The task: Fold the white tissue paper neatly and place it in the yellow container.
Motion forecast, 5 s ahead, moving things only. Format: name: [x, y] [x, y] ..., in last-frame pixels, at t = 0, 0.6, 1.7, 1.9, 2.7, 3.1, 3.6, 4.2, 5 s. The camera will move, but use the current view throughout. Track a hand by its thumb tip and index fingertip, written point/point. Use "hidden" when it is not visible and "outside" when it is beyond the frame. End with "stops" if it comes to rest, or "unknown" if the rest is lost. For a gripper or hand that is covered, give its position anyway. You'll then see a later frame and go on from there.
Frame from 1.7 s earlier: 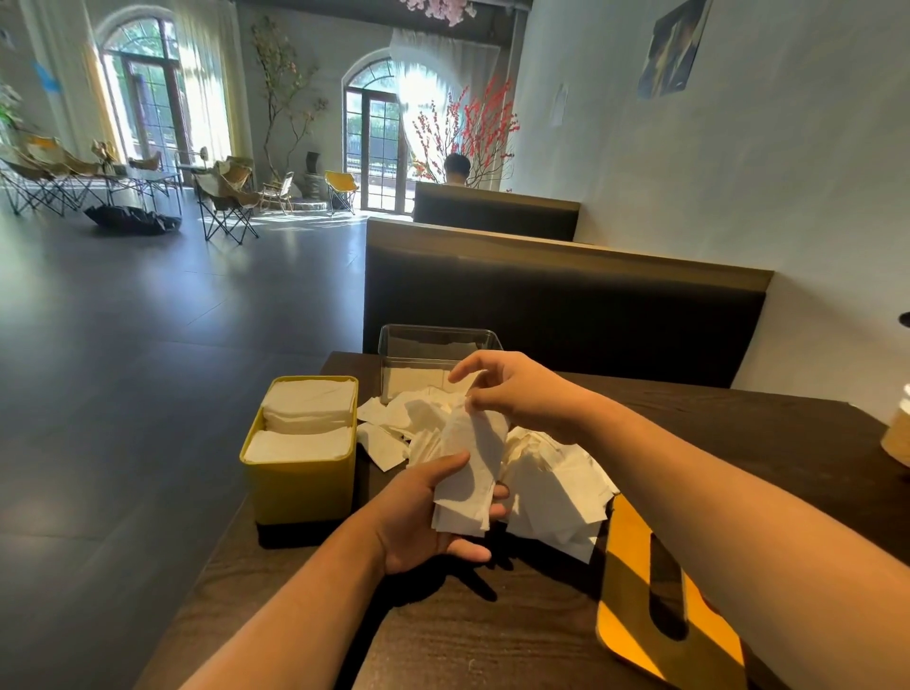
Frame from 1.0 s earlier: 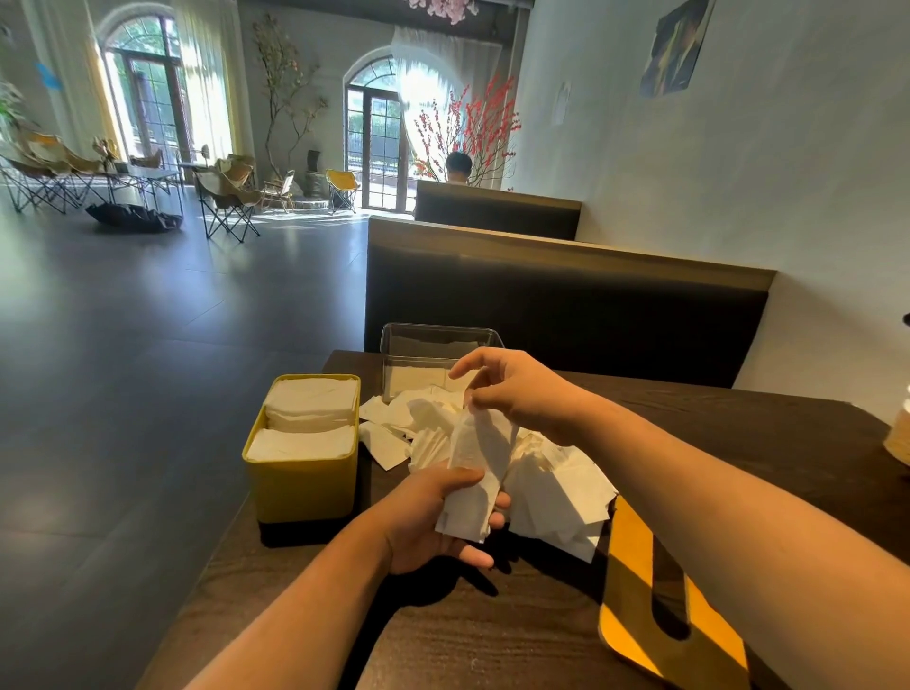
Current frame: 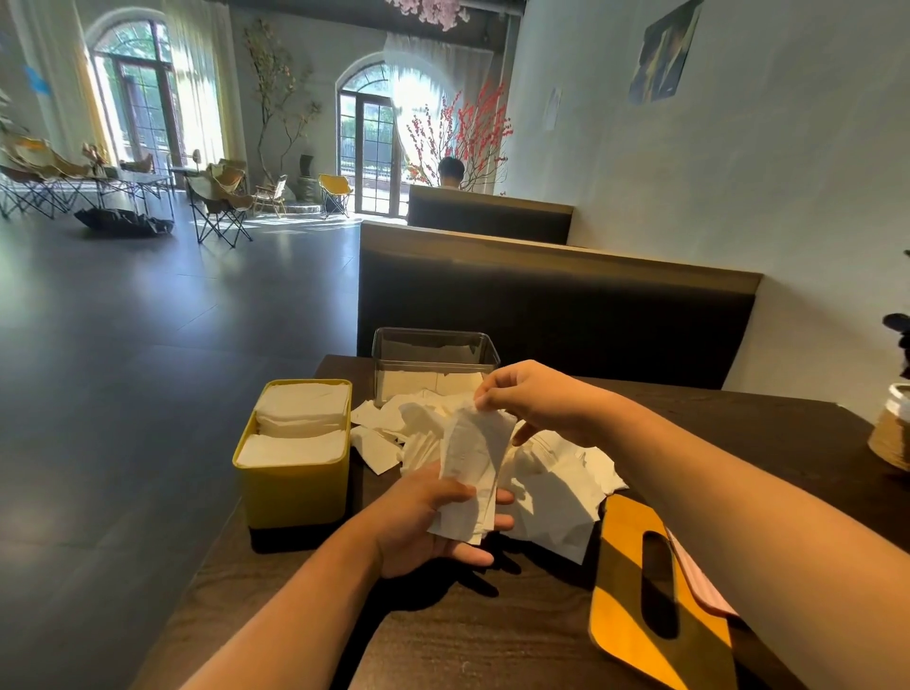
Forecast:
stack of folded white tissues: [471, 477] [473, 473] [456, 478] [459, 489] [452, 520] [454, 522] [451, 524] [460, 520] [462, 525]
left hand: [478, 485]/[488, 458] [479, 492]/[491, 466] [460, 431]/[499, 454] [486, 484]/[484, 463] [417, 536]/[431, 473] [414, 524]/[429, 467] [409, 505]/[413, 481] [445, 442]/[456, 413] [430, 503]/[429, 481]
right hand: [474, 402]/[472, 412] [478, 387]/[475, 398] [450, 402]/[446, 411] [447, 440]/[437, 410] [484, 524]/[472, 476] [478, 535]/[483, 463] [478, 531]/[471, 491] [473, 525]/[466, 494] [479, 526]/[476, 488]

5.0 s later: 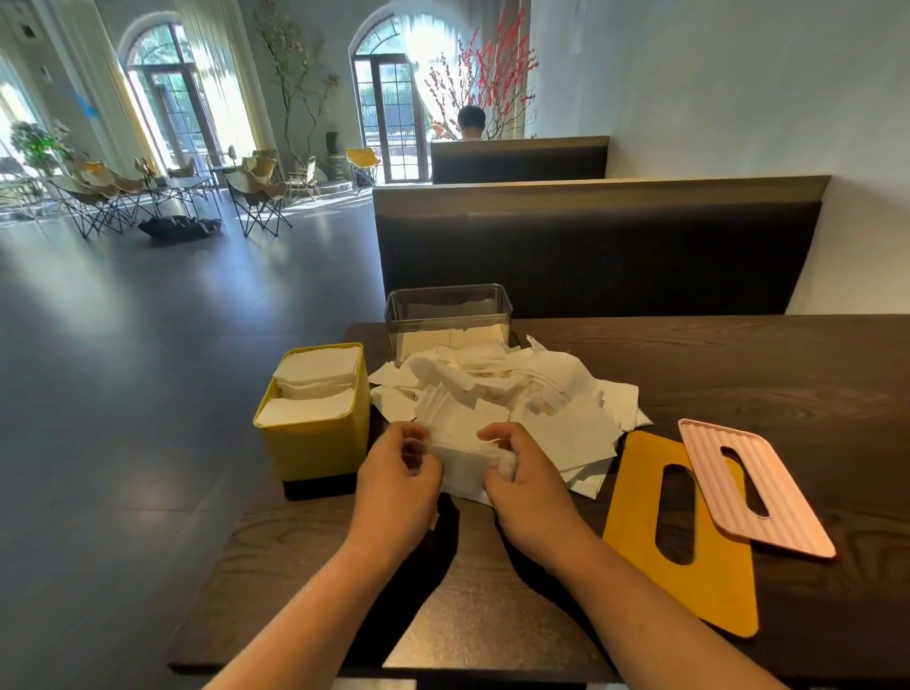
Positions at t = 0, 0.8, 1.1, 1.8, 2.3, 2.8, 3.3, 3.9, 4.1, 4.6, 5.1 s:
stack of folded white tissues: [466, 469] [462, 466] [461, 467] [431, 466] [410, 448] [410, 450] [417, 470] [413, 459] [419, 459] [418, 463] [433, 462]
white tissue sheet: hidden hidden hidden hidden [462, 370] [421, 333] [425, 459] [413, 457] hidden hidden hidden
left hand: [434, 451]/[432, 431] [445, 480]/[444, 422] [442, 474]/[445, 428] [458, 446]/[466, 432] [418, 431]/[444, 431] [408, 415]/[424, 415] [392, 396]/[457, 427] [421, 424]/[442, 427] [428, 425]/[440, 426] [429, 431]/[442, 434] [447, 434]/[455, 434]
right hand: [484, 470]/[476, 434] [479, 481]/[475, 412] [493, 462]/[476, 420] [435, 424]/[404, 382] [453, 383]/[454, 369] [443, 317]/[438, 315] [406, 419]/[385, 413] [480, 396]/[474, 392] [556, 448]/[531, 418] [546, 440]/[537, 431] [538, 431]/[534, 419]

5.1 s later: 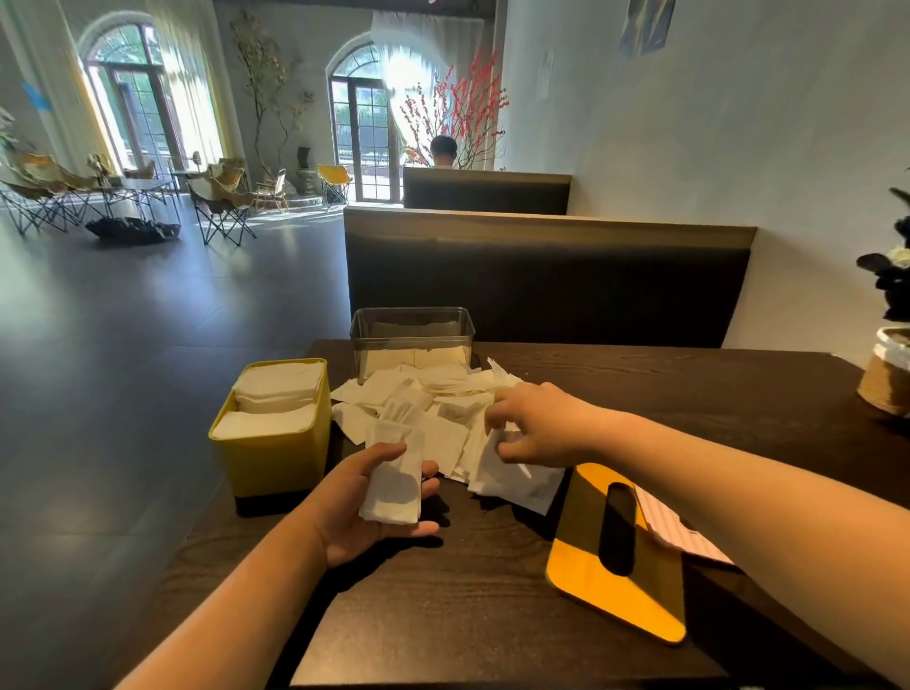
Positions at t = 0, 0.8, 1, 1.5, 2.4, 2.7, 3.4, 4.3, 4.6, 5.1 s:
stack of folded white tissues: [392, 477] [442, 482] [436, 472] [428, 475] [417, 472] [422, 482] [414, 470] stops
white tissue sheet: [509, 458] [442, 468] [437, 468] hidden hidden hidden hidden hidden hidden hidden
white tissue sheet: hidden hidden hidden [513, 459] [470, 433] [423, 471] [415, 467] hidden hidden hidden
white tissue sheet: hidden hidden hidden hidden hidden hidden [499, 451] [487, 445] [490, 437] [514, 412]
left hand: [407, 449]/[416, 450] [424, 418]/[475, 436] [439, 436]/[467, 452] [431, 435]/[448, 446] [426, 429]/[440, 431] [412, 419]/[457, 431] [422, 442]/[433, 441] stops
right hand: [495, 448]/[492, 437] [458, 434]/[457, 445] [494, 420]/[505, 416] [493, 481]/[519, 441] [469, 398]/[459, 407] [436, 444]/[432, 426] [518, 456]/[526, 425] [492, 468]/[498, 458] [498, 439]/[498, 440] [545, 379]/[517, 396]

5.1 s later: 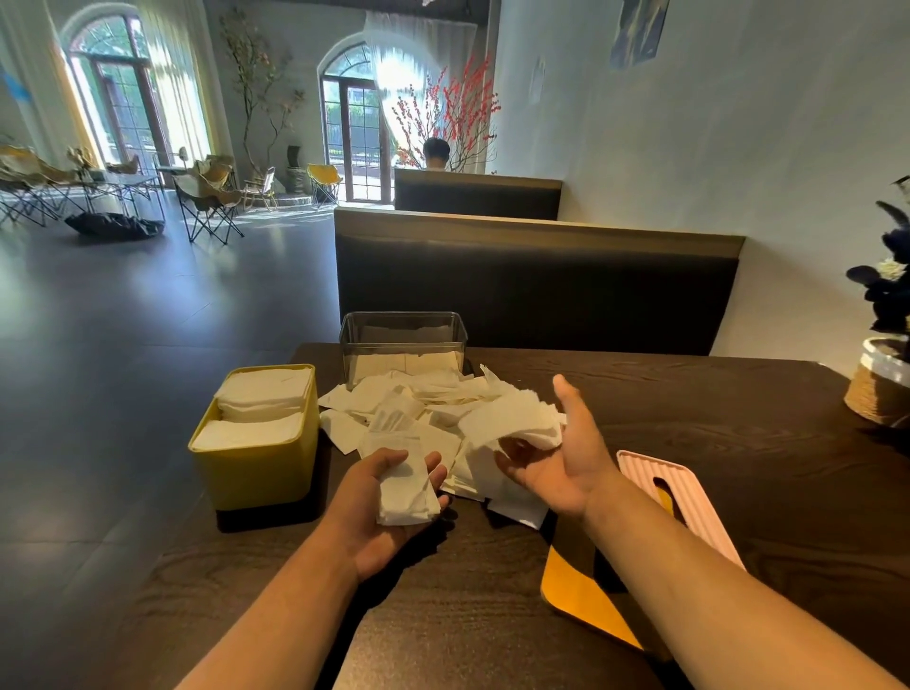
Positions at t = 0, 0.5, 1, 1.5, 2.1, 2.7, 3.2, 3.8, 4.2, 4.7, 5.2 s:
stack of folded white tissues: [404, 484] [403, 493] [413, 528] [379, 501] [390, 493] [403, 496] [406, 496] [423, 484] [424, 482] [416, 485] [414, 489]
white tissue sheet: [509, 421] [438, 478] [413, 531] hidden hidden hidden hidden hidden hidden hidden hidden
left hand: [412, 458]/[424, 453] [419, 441]/[443, 448] [444, 474]/[469, 493] [369, 504]/[352, 452] [384, 504]/[359, 438] [396, 514]/[373, 443] [378, 509]/[368, 460] [410, 505]/[406, 449] [429, 490]/[421, 438] [412, 492]/[406, 459] [409, 482]/[411, 462]
right hand: [542, 388]/[512, 405] [443, 427]/[435, 438] [413, 480]/[402, 420] [391, 514]/[387, 460] [409, 510]/[405, 450] [424, 499]/[417, 442] [437, 486]/[423, 442] [432, 496]/[418, 445] [448, 484]/[433, 438] [453, 475]/[453, 440] [449, 464]/[451, 439]

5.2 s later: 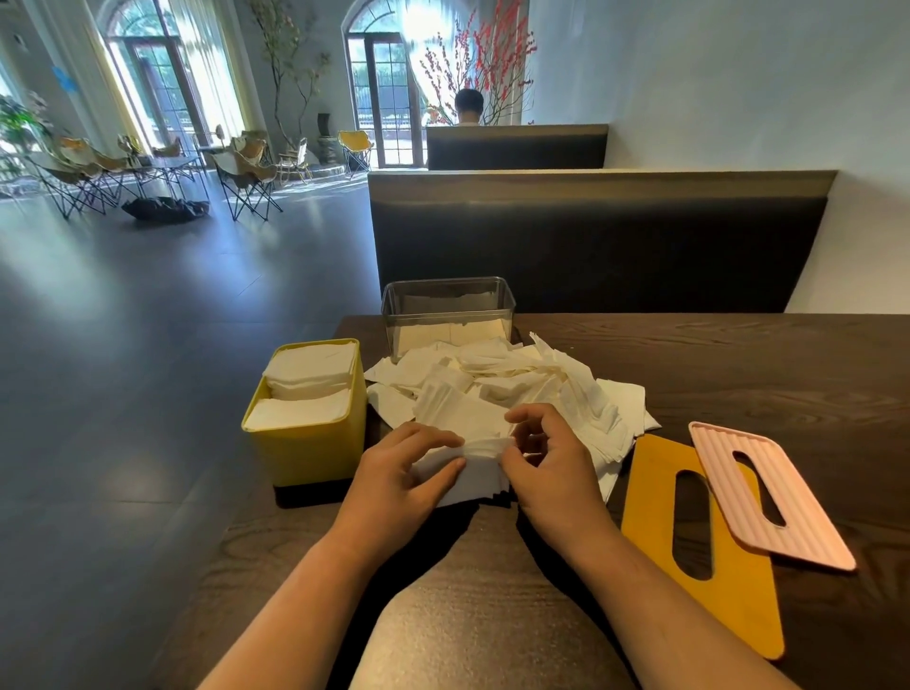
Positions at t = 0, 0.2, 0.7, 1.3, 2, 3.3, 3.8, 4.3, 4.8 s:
stack of folded white tissues: [468, 469] [467, 469] [467, 468] [452, 482] [460, 466] [461, 460] [461, 461] [464, 459] [460, 487]
left hand: [462, 462]/[463, 441] [459, 460]/[459, 439] [461, 458]/[458, 440] [452, 453]/[447, 434] [449, 476]/[455, 431] [459, 487]/[447, 415] [447, 488]/[449, 413] [452, 488]/[453, 416] [452, 456]/[436, 406]
right hand: [504, 443]/[505, 417] [499, 448]/[496, 442] [545, 407]/[535, 395] [480, 459]/[477, 467] [491, 462]/[498, 410] [477, 483]/[474, 406] [487, 479]/[475, 410] [474, 472]/[473, 413] [461, 473]/[455, 454]

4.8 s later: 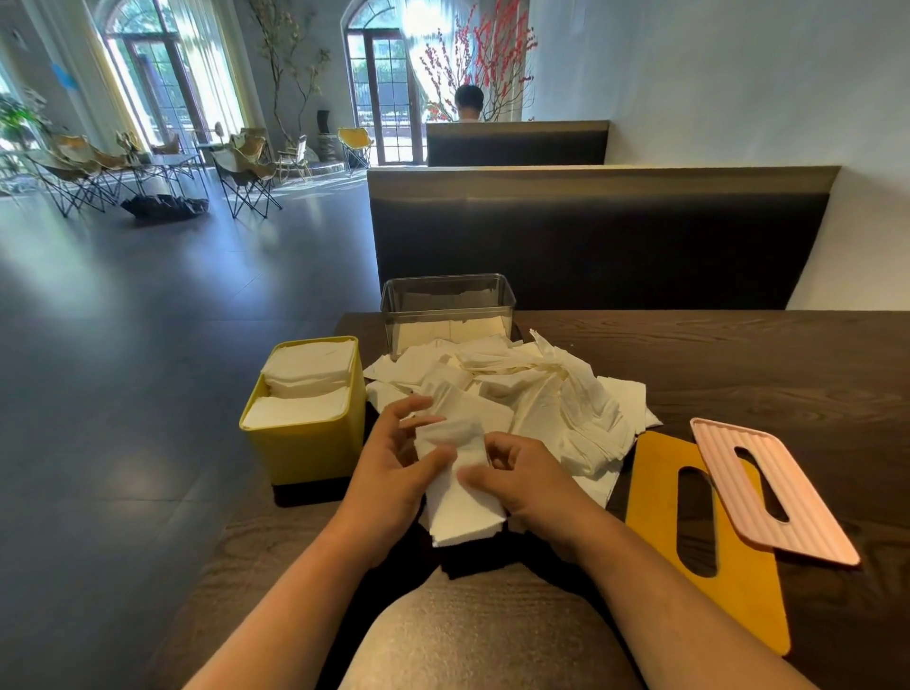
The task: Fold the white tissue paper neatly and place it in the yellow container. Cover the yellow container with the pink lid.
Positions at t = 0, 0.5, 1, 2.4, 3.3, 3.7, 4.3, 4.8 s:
stack of folded white tissues: [459, 484] [460, 446] [459, 456] [277, 382] [282, 392] [287, 392] [310, 406] [310, 406]
left hand: [451, 452]/[435, 402] [445, 464]/[435, 407] [423, 447]/[428, 404] [259, 358]/[270, 349] [280, 397]/[280, 399] [290, 384]/[283, 388] [353, 367]/[346, 367] [585, 424]/[582, 419]
right hand: [461, 469]/[454, 451] [489, 451]/[488, 417] [489, 469]/[471, 422] [322, 351]/[317, 352] [326, 398]/[327, 400] [321, 401]/[330, 400] [403, 341]/[401, 359] [643, 386]/[637, 399]

